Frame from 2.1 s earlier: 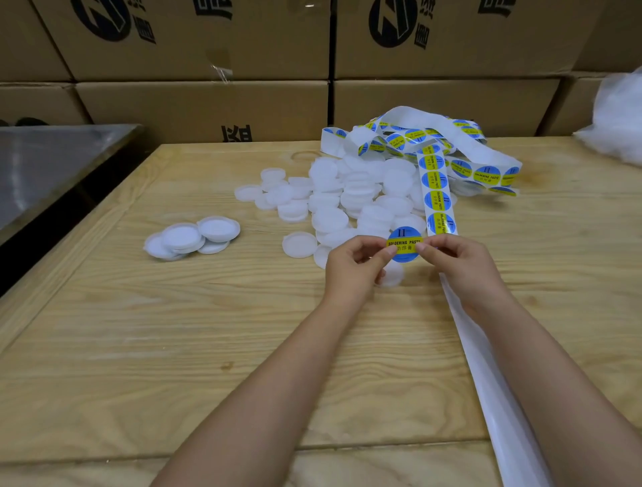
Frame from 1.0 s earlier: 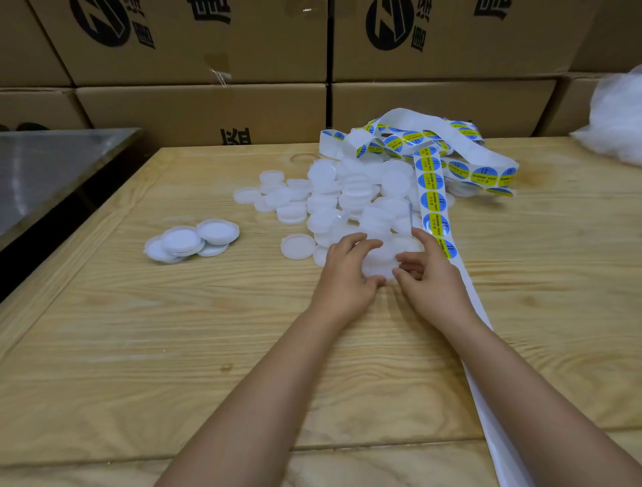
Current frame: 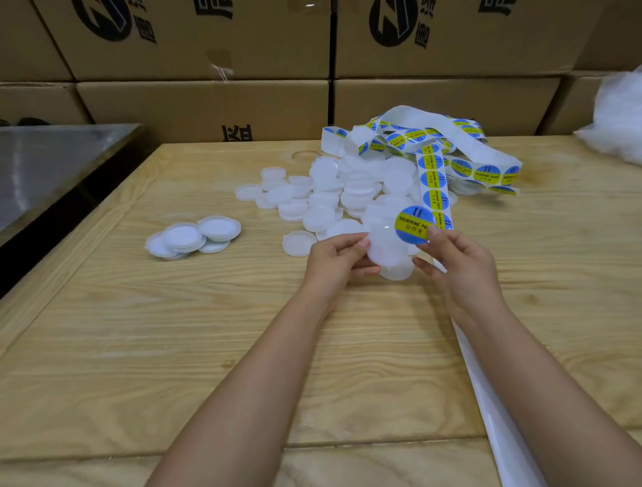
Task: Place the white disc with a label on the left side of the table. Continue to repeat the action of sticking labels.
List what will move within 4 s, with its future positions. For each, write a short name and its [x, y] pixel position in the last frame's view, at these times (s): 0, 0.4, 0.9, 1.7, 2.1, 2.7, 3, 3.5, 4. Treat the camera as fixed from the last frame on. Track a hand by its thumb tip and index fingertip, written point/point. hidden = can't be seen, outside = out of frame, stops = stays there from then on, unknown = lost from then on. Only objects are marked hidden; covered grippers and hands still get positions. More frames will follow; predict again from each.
white plastic disc: [387, 247] [390, 253] [392, 255] [390, 255] [391, 251] [400, 251] [391, 247] [396, 252] [251, 217]
round blue and yellow label: [415, 225] [399, 249] [393, 254] [390, 255] [391, 251] [400, 250] [391, 246] [396, 251] [252, 217]
left hand: [366, 242]/[373, 237] [372, 244]/[380, 240] [375, 245]/[381, 242] [375, 249]/[378, 248] [376, 246]/[381, 244] [383, 247]/[387, 242] [367, 239]/[377, 238] [381, 244]/[387, 239] [233, 209]/[237, 200]
right hand: [426, 230]/[426, 236] [412, 246]/[412, 255] [404, 249]/[407, 260] [400, 251]/[408, 259] [401, 246]/[436, 203] [384, 244]/[408, 238] [386, 248]/[405, 235] [416, 238]/[415, 245] [451, 245]/[446, 233]

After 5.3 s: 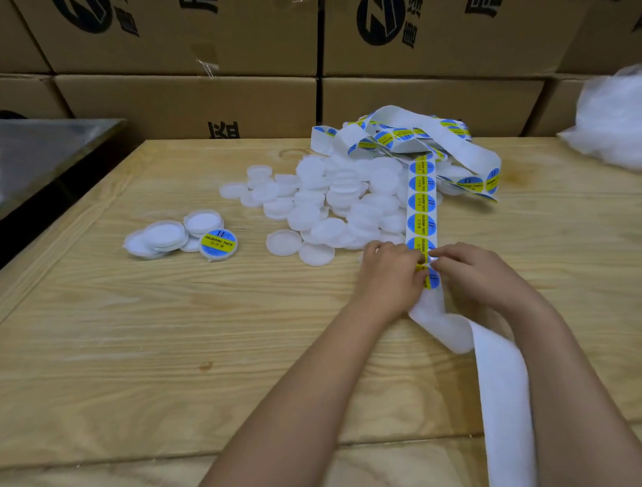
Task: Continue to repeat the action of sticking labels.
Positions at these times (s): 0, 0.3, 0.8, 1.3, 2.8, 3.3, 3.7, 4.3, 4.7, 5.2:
round blue and yellow label: [427, 278] [427, 283] [427, 280] [399, 267] [392, 212] [398, 203] [384, 238] [373, 253] stops
left hand: [424, 261]/[420, 253] [417, 270]/[419, 259] [410, 274]/[418, 262] [390, 267]/[390, 269] [353, 252]/[359, 254] [356, 248]/[371, 254] [348, 243]/[365, 246] [354, 247]/[370, 250] [355, 252]/[366, 253] [355, 255]/[365, 254]
right hand: [429, 260]/[418, 260] [437, 262]/[423, 255] [443, 242]/[425, 262] [433, 266]/[433, 249] [386, 270]/[390, 226] [385, 249]/[400, 218] [398, 233]/[400, 248] [385, 244]/[387, 260] [382, 246]/[385, 263] [380, 248]/[389, 263]

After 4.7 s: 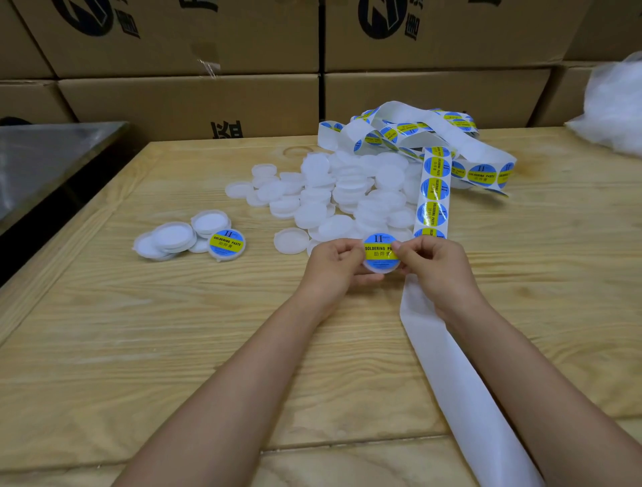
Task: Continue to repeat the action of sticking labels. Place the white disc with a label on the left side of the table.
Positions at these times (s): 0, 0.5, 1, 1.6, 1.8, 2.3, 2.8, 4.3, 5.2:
white plastic disc: [380, 253] [380, 253] [384, 249] [394, 249] [396, 250] [381, 246] [395, 262] [168, 229] [168, 229]
round blue and yellow label: [380, 252] [380, 253] [383, 248] [393, 249] [395, 249] [380, 246] [395, 262] hidden hidden
left hand: [363, 248]/[375, 249] [364, 252]/[374, 250] [366, 246]/[377, 245] [375, 244]/[389, 244] [373, 245]/[390, 242] [360, 237]/[377, 238] [374, 247]/[388, 247] [424, 267]/[429, 244] [428, 264]/[431, 256]
right hand: [391, 242]/[395, 258] [390, 244]/[399, 258] [387, 235]/[405, 247] [397, 227]/[410, 242] [379, 234]/[408, 242] [386, 243]/[396, 243] [393, 230]/[422, 256] [432, 294]/[423, 241] [449, 236]/[442, 253]

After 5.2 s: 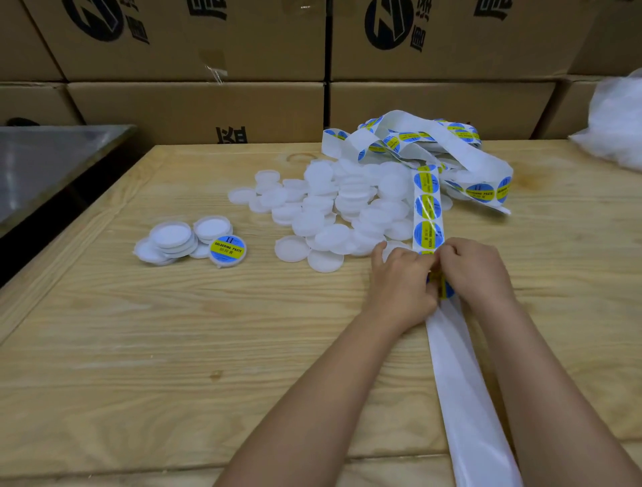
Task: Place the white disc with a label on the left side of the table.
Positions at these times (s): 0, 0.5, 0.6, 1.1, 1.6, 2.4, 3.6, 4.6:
white plastic disc: [396, 251] [396, 251] [396, 251] [396, 251] [400, 256] [373, 261] [366, 260] [373, 259]
round blue and yellow label: [440, 285] [408, 239] [403, 233] [407, 235] [435, 211] [386, 202] [368, 257] [374, 257]
long strip of round labels: [428, 233] [445, 223] stops
left hand: [429, 276]/[433, 268] [397, 245]/[397, 241] [391, 240]/[391, 236] [391, 243]/[394, 236] [404, 268]/[395, 263] [356, 251]/[375, 253] [352, 250]/[364, 253] [354, 251]/[370, 251]
right hand: [451, 248]/[443, 265] [450, 222]/[443, 241] [424, 228]/[420, 234] [417, 234]/[416, 233] [439, 230]/[441, 217] [375, 253]/[389, 211] [377, 248]/[379, 262] [385, 235]/[392, 256]

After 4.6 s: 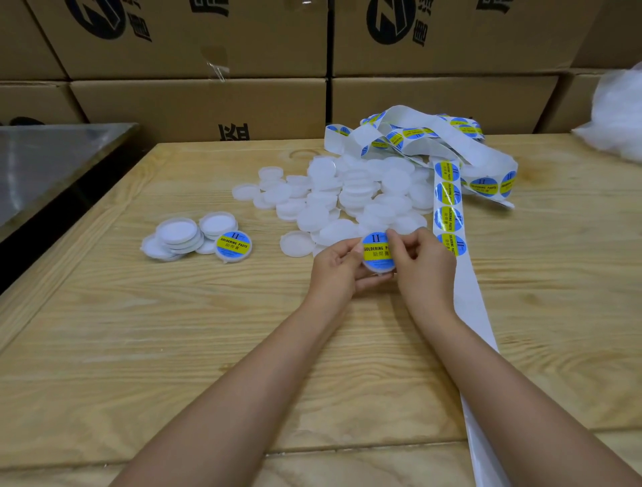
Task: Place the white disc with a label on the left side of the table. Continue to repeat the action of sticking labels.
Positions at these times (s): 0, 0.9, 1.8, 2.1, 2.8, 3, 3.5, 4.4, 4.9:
white plastic disc: [379, 252] [363, 250] [240, 229] [246, 231] stops
round blue and yellow label: [379, 251] [364, 249] hidden hidden hidden hidden hidden hidden hidden
round blue and yellow label: [451, 245] [451, 245] [441, 258] [428, 269] [426, 286] [426, 284] [419, 285] [396, 241] [396, 236]
long strip of round labels: [448, 220] [448, 220] [439, 229] [422, 236] [412, 238] [410, 237] [408, 237] [416, 231] [428, 232]
left hand: [359, 245]/[375, 245] [342, 238]/[361, 239] [245, 233]/[246, 228] [340, 243]/[345, 238] [429, 272]/[424, 256] [425, 272]/[423, 250] [416, 267]/[409, 263] [380, 238]/[377, 229] [381, 240]/[378, 239]
right hand: [390, 229]/[397, 250] [382, 236]/[385, 255] [448, 255]/[440, 250] [422, 273]/[425, 234] [437, 251]/[421, 260] [431, 237]/[422, 262] [427, 234]/[411, 262] [425, 250]/[424, 267] [406, 233]/[407, 241]

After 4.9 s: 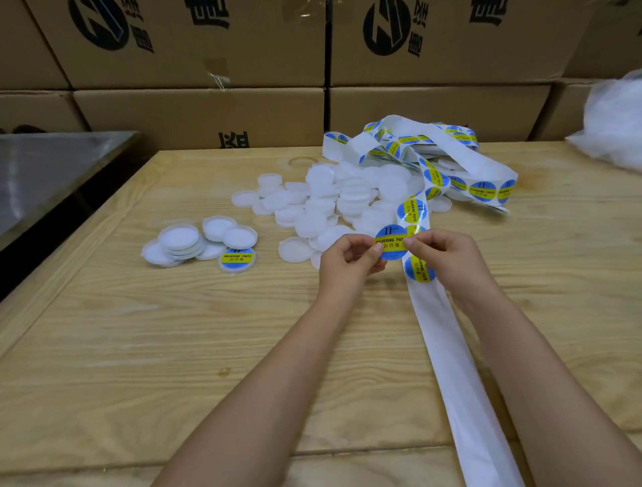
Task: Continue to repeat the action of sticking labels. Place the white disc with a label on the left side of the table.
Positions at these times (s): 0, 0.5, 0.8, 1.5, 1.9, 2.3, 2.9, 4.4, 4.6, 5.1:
white plastic disc: [295, 250] [296, 251] [285, 242] [365, 257] [368, 259] [369, 260] [368, 257] [360, 250] [368, 253] [340, 232]
round blue and yellow label: [392, 242] [411, 228] [407, 230] [375, 248] [370, 257] [370, 258] [368, 257] [360, 249] [368, 252] [339, 231]
left hand: [378, 246]/[375, 245] [298, 257]/[296, 246] [288, 239]/[286, 242] [351, 239]/[359, 249] [355, 241]/[360, 251] [355, 243]/[361, 251] [357, 243]/[358, 252] [337, 227]/[361, 237] [347, 230]/[371, 241] [329, 227]/[327, 217]
right hand: [402, 239]/[403, 247] [426, 230]/[422, 235] [422, 230]/[417, 237] [387, 246]/[386, 251] [382, 252]/[381, 257] [383, 253]/[381, 258] [381, 252]/[383, 256] [373, 240]/[381, 247] [385, 234]/[395, 253] [414, 224]/[418, 223]

